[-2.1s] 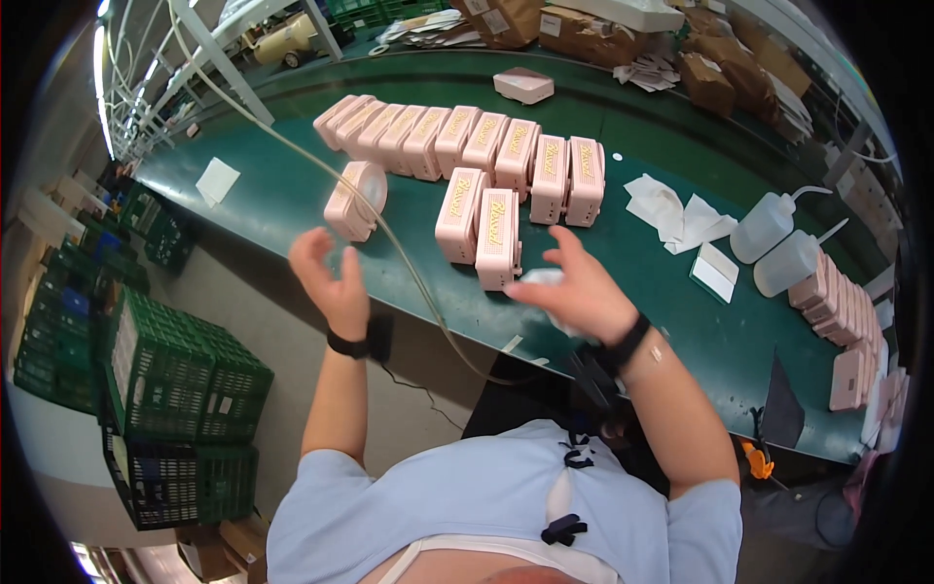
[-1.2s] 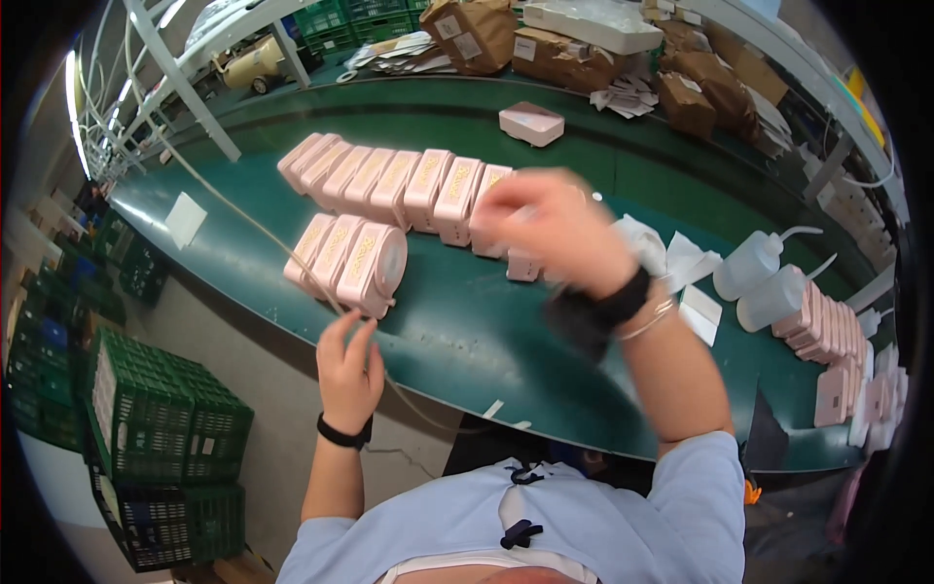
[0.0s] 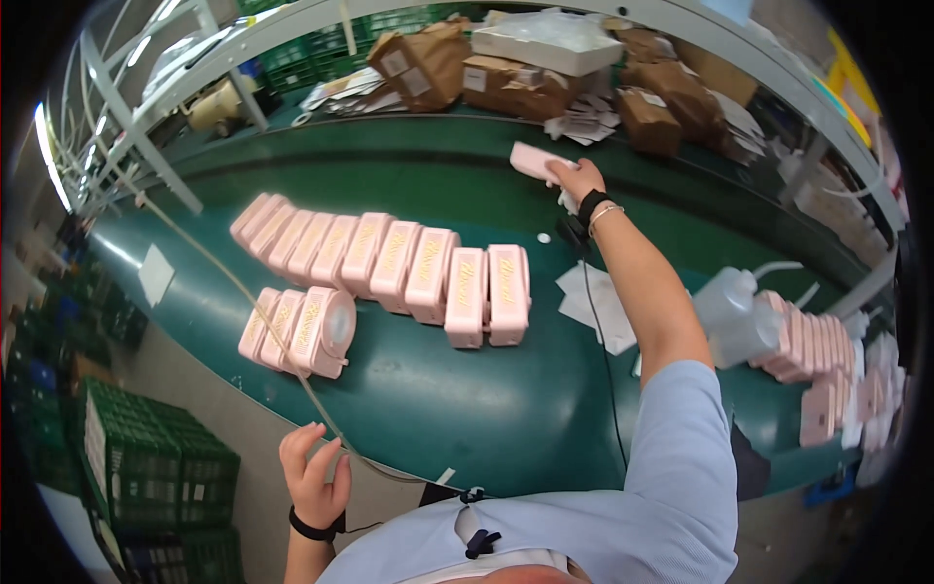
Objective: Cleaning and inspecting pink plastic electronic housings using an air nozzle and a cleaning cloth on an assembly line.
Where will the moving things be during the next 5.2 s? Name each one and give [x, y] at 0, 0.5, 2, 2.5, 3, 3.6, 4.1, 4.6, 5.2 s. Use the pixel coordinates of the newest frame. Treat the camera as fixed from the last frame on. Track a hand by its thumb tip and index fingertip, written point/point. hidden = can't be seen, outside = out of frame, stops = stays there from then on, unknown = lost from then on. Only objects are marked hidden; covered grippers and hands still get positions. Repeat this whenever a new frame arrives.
pink plastic housing: [540, 164] [639, 415] [489, 450] [333, 489] [348, 530] outside [272, 541] [271, 499] [351, 484]
orange air blow gun: [717, 530] [717, 530] [687, 538] [633, 558] [613, 576] [723, 577] hidden outside [821, 470]
white cleaning cloth: [568, 200] [699, 471] hidden hidden hidden hidden hidden hidden hidden
left hand: [342, 462]/[339, 443] [493, 477]/[535, 380] [464, 438]/[456, 400] [363, 502]/[318, 442] [353, 532]/[335, 453] [289, 552]/[343, 497] [266, 518]/[300, 496] [279, 498]/[296, 473] [301, 459]/[351, 419]
right hand: [543, 164]/[572, 162] [709, 367]/[642, 394] [699, 550]/[699, 518] [647, 572]/[681, 525] [644, 566]/[684, 498] [718, 547]/[744, 447] outside/[699, 525] [663, 583]/[684, 512] [762, 502]/[766, 476]

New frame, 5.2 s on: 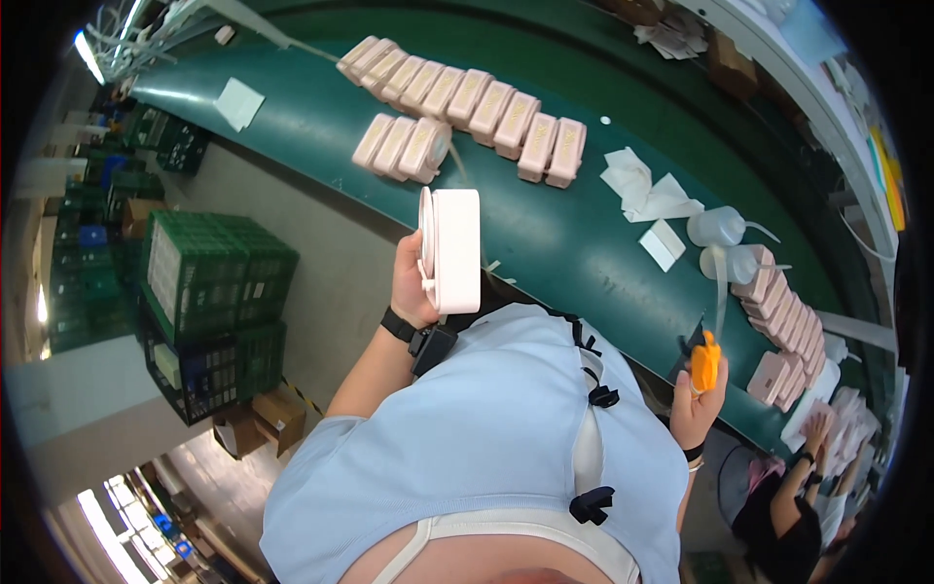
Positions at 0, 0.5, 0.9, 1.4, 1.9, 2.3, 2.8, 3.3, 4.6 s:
pink plastic housing: [450, 250] [571, 252] [687, 328] [756, 374] [765, 368] stops
orange air blow gun: [705, 362] [681, 414] [680, 412] [688, 418] [683, 411] stops
white cleaning cloth: hidden [637, 409] [634, 401] [628, 403] [621, 413] [703, 426] [724, 431] [710, 459] [688, 380]
left hand: [416, 233]/[452, 213] [559, 236]/[563, 206] [693, 328]/[692, 292] [756, 384]/[767, 346] [673, 340]/[682, 330] [574, 270]/[577, 254] [546, 259]/[545, 242] [646, 276]/[663, 260] [715, 285]/[707, 243]
right hand: [677, 374]/[688, 360] [659, 396]/[665, 398] [651, 389]/[655, 388] [643, 393]/[650, 391] [636, 402]/[649, 392] [724, 402]/[733, 405] [739, 411]/[745, 413] [721, 475]/[724, 467] [699, 387]/[696, 370]

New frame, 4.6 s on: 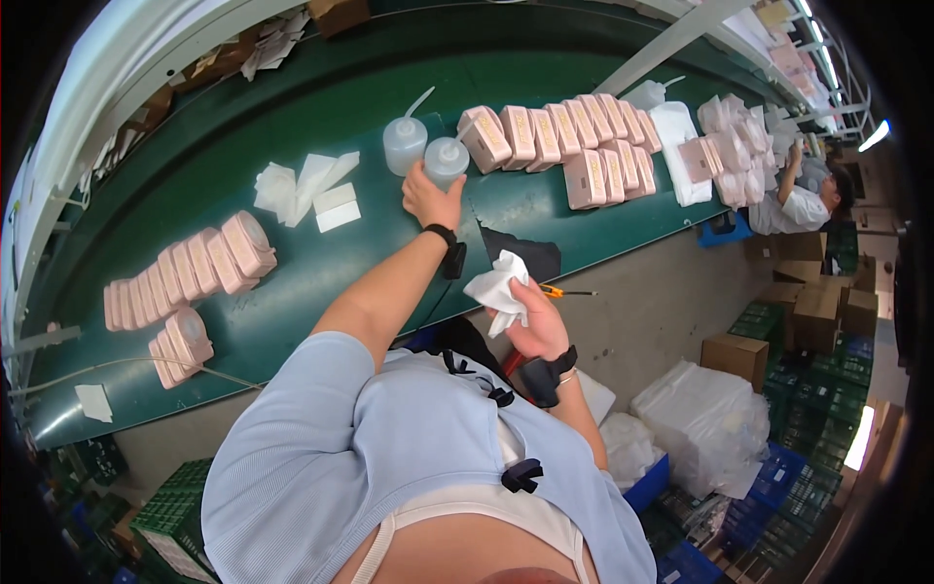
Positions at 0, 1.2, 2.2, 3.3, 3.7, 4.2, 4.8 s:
pink plastic housing: [250, 244] [250, 244] [250, 244] [279, 244] [275, 347] [266, 376] [268, 398]
white cleaning cloth: [499, 289] [443, 218] [460, 231] [381, 273] [286, 338] [307, 337] [350, 324]
translucent squeeze bottle: [444, 164] [333, 309] [375, 227] stops
left hand: [461, 182]/[417, 164] [353, 320]/[333, 280] [404, 243]/[380, 207] [292, 264]/[265, 236] [302, 367]/[262, 314] [289, 393]/[200, 321] [289, 407]/[214, 358]
right hand: [513, 284]/[501, 271] [446, 230]/[449, 201] [462, 238]/[460, 212] [383, 266]/[369, 257] [317, 348]/[280, 338] [332, 361]/[295, 343] [367, 319]/[342, 314]

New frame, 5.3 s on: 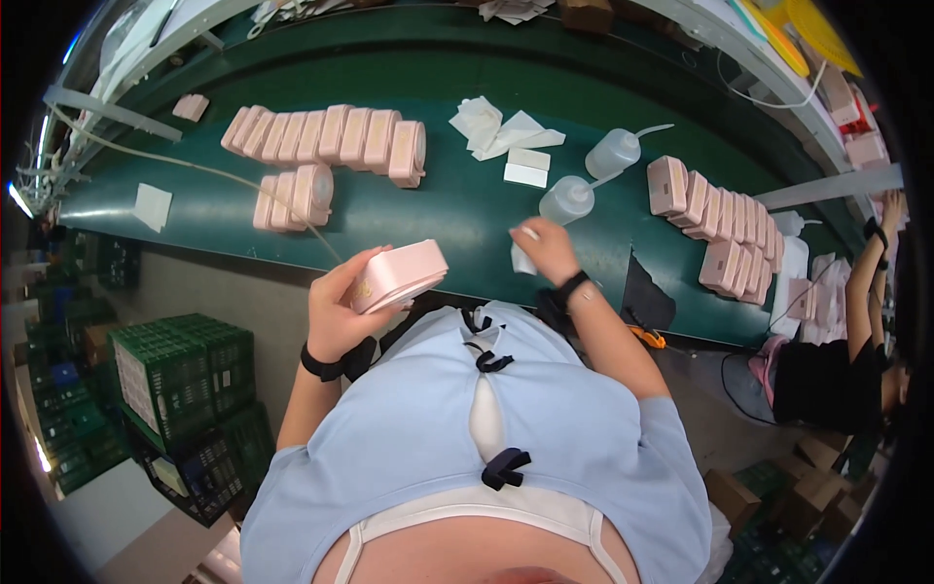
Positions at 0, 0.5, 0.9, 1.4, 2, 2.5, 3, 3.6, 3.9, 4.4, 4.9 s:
pink plastic housing: [398, 276] [358, 300] [359, 312] [379, 319] [400, 304] [399, 290] [393, 283] [355, 291] [363, 273] [389, 270] [399, 234]
white cleaning cloth: [524, 254] [554, 224] [540, 214] [512, 237] [460, 305] [489, 293] [487, 264] [521, 228] [453, 182] [409, 251] [379, 235]
translucent squeeze bottle: [566, 201] [593, 193] stops
white and teal sponge block: [525, 175] [525, 175] [524, 180] [480, 201] [385, 271] [427, 258] [434, 218] [506, 192] [510, 190] stops
left hand: [397, 306]/[384, 250] [367, 328]/[345, 282] [371, 337]/[344, 288] [392, 350]/[374, 296] [413, 332]/[401, 281] [410, 324]/[398, 273] [386, 318]/[368, 263] [316, 282]/[341, 260] [326, 259]/[366, 238] [360, 251]/[400, 242] [369, 221]/[410, 217]
right hand: [516, 232]/[522, 234] [542, 211]/[548, 201] [535, 196]/[532, 173] [503, 218]/[493, 203] [451, 287]/[407, 279] [462, 280]/[424, 268] [466, 239]/[443, 217] [519, 201]/[516, 187] [467, 179]/[455, 168] [415, 300]/[382, 304] [407, 280]/[375, 277]

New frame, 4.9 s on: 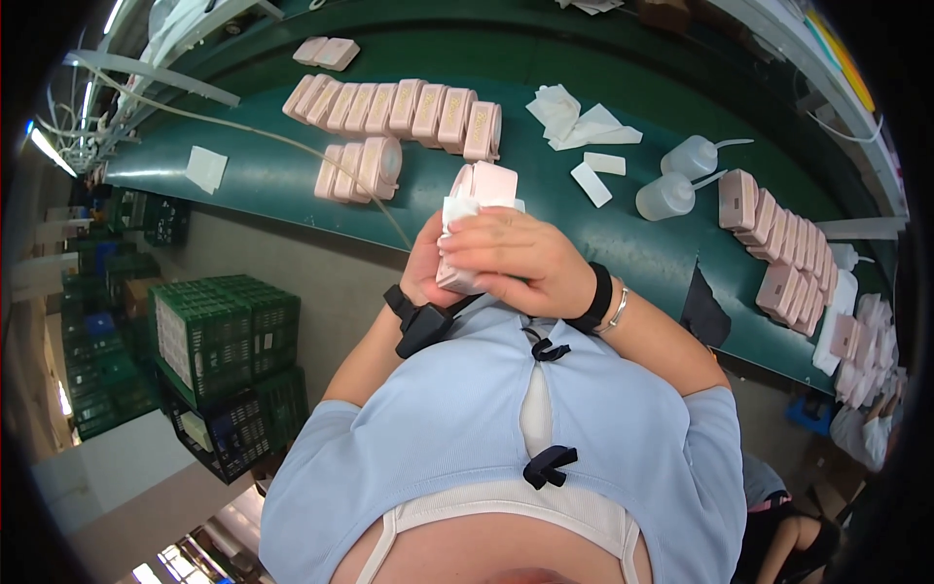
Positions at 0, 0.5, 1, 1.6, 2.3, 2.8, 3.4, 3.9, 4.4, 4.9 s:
pink plastic housing: [479, 219] [444, 210] [487, 232] [513, 209] [646, 269] [751, 286] [762, 283] stops
pink plastic housing: [337, 54] [337, 54] [337, 54] [337, 54] [337, 54] [337, 54] [439, 28] [452, 45] [613, 149] [576, 237]
orange air blow gun: hidden [704, 348] [704, 348] [704, 348] [704, 348] [704, 348] [704, 348] [704, 348] [700, 358] [741, 349]
white cleaning cloth: [464, 219] [548, 210] [528, 166] [477, 242] [641, 297] [735, 316] [653, 361] [662, 370] [670, 377] [697, 366]
left hand: [445, 202]/[488, 202] [442, 193]/[488, 190] [444, 188]/[526, 208] [456, 169]/[529, 172] [639, 229]/[641, 249] [543, 198]/[550, 206] [440, 70]/[421, 58] [432, 58]/[461, 38] [526, 201]/[540, 157] [507, 268]/[529, 261]
right hand: [489, 270]/[457, 263] [559, 200]/[546, 188] [536, 176]/[520, 158] [499, 287]/[472, 238] [620, 298]/[633, 279] [747, 318]/[736, 297] [662, 339]/[657, 326] [638, 413]/[645, 405] [680, 361]/[685, 356] [720, 347]/[720, 341]

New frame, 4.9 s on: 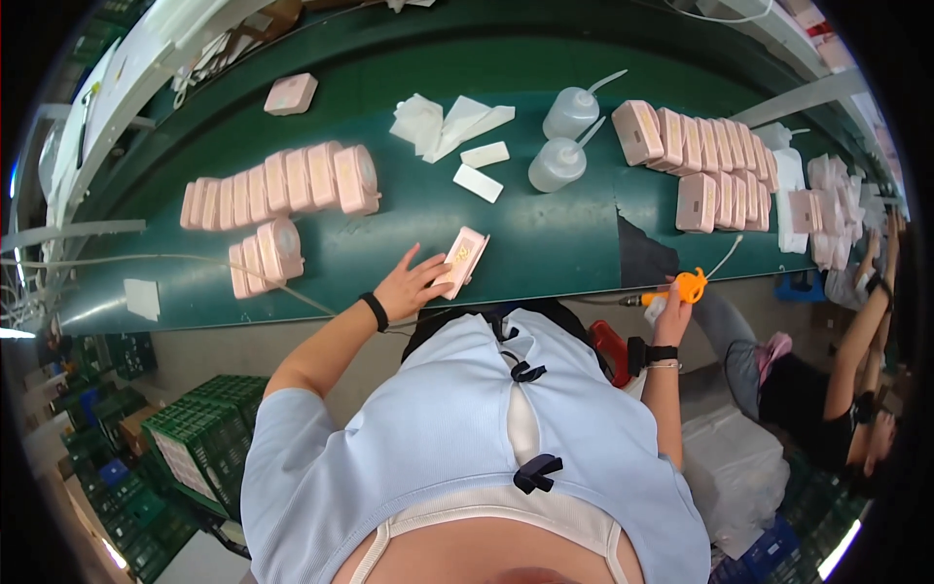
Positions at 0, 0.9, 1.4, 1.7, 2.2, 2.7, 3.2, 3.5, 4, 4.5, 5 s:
pink plastic housing: [461, 263] [381, 300] [350, 374] [343, 381] [334, 381] [319, 365] [334, 299] [366, 260] [417, 240] [418, 246] [398, 240]
orange air blow gun: [689, 286] [488, 296] [393, 316] [376, 327] [374, 344] [420, 321] [645, 293] [645, 294] [658, 302] stops
white cleaning cloth: [655, 310] [557, 294] [476, 292] [460, 300] [533, 305] [584, 308] [621, 310] [615, 306] [560, 231] [454, 213] [504, 271]
left hand: [431, 295]/[446, 282] [365, 306]/[353, 285] [323, 376]/[335, 354] [318, 384]/[332, 363] [326, 383]/[338, 365] [316, 372]/[325, 356] [326, 291]/[365, 274] [362, 245]/[414, 253] [360, 237]/[457, 215] [347, 248]/[429, 205] [339, 240]/[444, 186]
right hand: [671, 284]/[670, 277] [515, 299]/[538, 271] [433, 313]/[451, 279] [419, 323]/[436, 287] [425, 342]/[436, 304] [453, 331]/[472, 296] [625, 286]/[634, 285] [637, 283]/[637, 284] [573, 256]/[570, 236] [479, 287]/[452, 258] [533, 279]/[516, 266]

